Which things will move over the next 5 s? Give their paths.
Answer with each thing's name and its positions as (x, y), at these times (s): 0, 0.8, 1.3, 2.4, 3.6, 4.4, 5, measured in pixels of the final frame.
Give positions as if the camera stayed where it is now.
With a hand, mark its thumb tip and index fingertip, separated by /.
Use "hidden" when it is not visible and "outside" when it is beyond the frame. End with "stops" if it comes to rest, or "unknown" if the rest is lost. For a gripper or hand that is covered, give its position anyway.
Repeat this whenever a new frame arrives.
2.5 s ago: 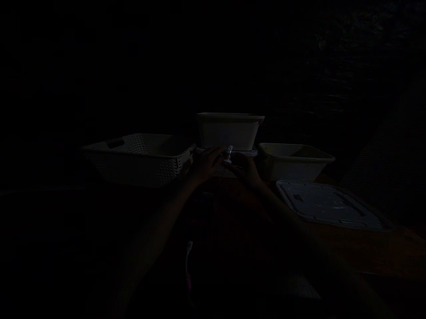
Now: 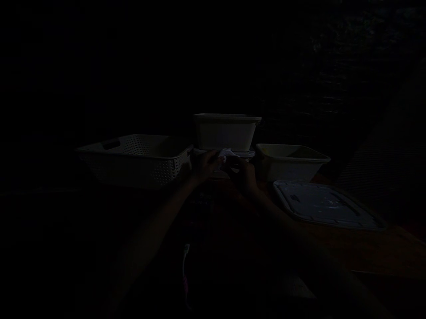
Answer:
white charger with coiled cable: (226, 156) (221, 148) (223, 156) (223, 160) stops
left hand: (224, 158)/(224, 156) (219, 152)/(215, 144) (226, 159)/(227, 152) (226, 164)/(227, 157) (222, 168)/(228, 160) (225, 167)/(228, 157) (226, 162)/(226, 156)
right hand: (224, 167)/(224, 160) (229, 161)/(230, 146) (236, 155)/(230, 146) (233, 164)/(231, 155) (234, 165)/(231, 157) (235, 165)/(231, 157) (230, 164)/(229, 156)

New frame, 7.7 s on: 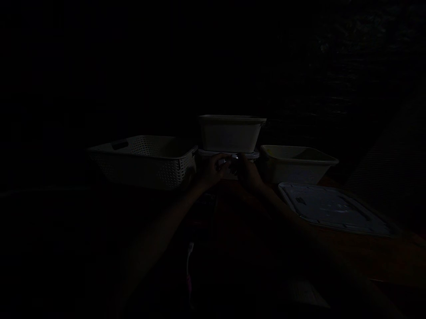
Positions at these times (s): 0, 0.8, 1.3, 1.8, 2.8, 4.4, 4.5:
white charger with coiled cable: (227, 161) (229, 165) (232, 165) (232, 165) (237, 162) (226, 162) (226, 162)
left hand: (229, 163)/(230, 158) (230, 170)/(232, 160) (231, 172)/(234, 164) (231, 171)/(232, 163) (234, 176)/(235, 158) (228, 172)/(225, 156) (228, 172)/(225, 156)
right hand: (235, 170)/(232, 157) (232, 164)/(232, 164) (235, 162)/(228, 166) (234, 162)/(229, 168) (238, 155)/(228, 159) (233, 163)/(235, 167) (233, 162)/(235, 167)

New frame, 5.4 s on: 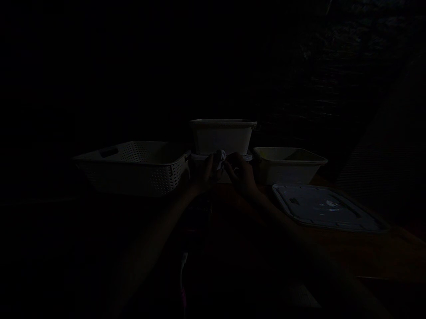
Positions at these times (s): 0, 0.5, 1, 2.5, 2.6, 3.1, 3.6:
right hand: (225, 163)/(226, 164) (227, 165)/(227, 168) (222, 169)/(222, 168) (229, 159)/(228, 156) (230, 159)/(228, 158) (231, 159)/(230, 163) (230, 161)/(230, 163)

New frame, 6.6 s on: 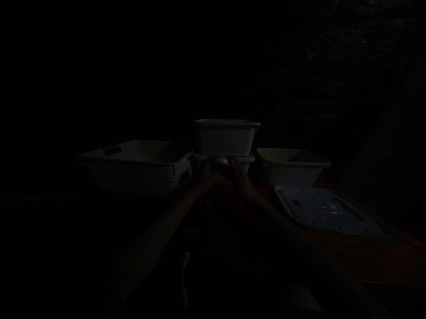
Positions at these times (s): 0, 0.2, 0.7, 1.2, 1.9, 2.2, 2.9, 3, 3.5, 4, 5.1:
white charger with coiled cable: (222, 164) (221, 164) (221, 163) (220, 164) (226, 165) stops
left hand: (223, 170)/(221, 158) (223, 169)/(221, 158) (227, 167)/(224, 166) unknown
right hand: (230, 161)/(225, 166) (230, 159)/(225, 164) (230, 162)/(229, 169) (229, 166)/(229, 171) (232, 161)/(232, 166) (233, 159)/(231, 164) (234, 157)/(232, 161) (234, 157)/(232, 161) (229, 164)/(225, 159) (231, 165)/(228, 158) (233, 161)/(231, 159)

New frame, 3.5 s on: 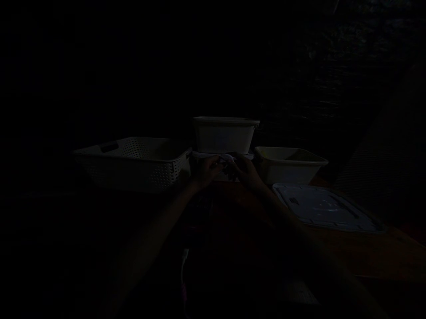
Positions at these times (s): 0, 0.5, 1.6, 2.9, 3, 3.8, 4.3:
white charger with coiled cable: (226, 161) (224, 161) (228, 161) (245, 157) (246, 158) (244, 157) (251, 154)
left hand: (224, 164)/(225, 166) (228, 166)/(227, 161) (227, 168)/(225, 158) (226, 172)/(232, 173) (222, 171)/(230, 171) (228, 167)/(229, 166) (221, 171)/(228, 175)
right hand: (228, 162)/(224, 157) (230, 162)/(227, 156) (232, 159)/(231, 157) (262, 141)/(244, 146) (258, 142)/(244, 143) (254, 142)/(245, 143) (236, 154)/(240, 139)

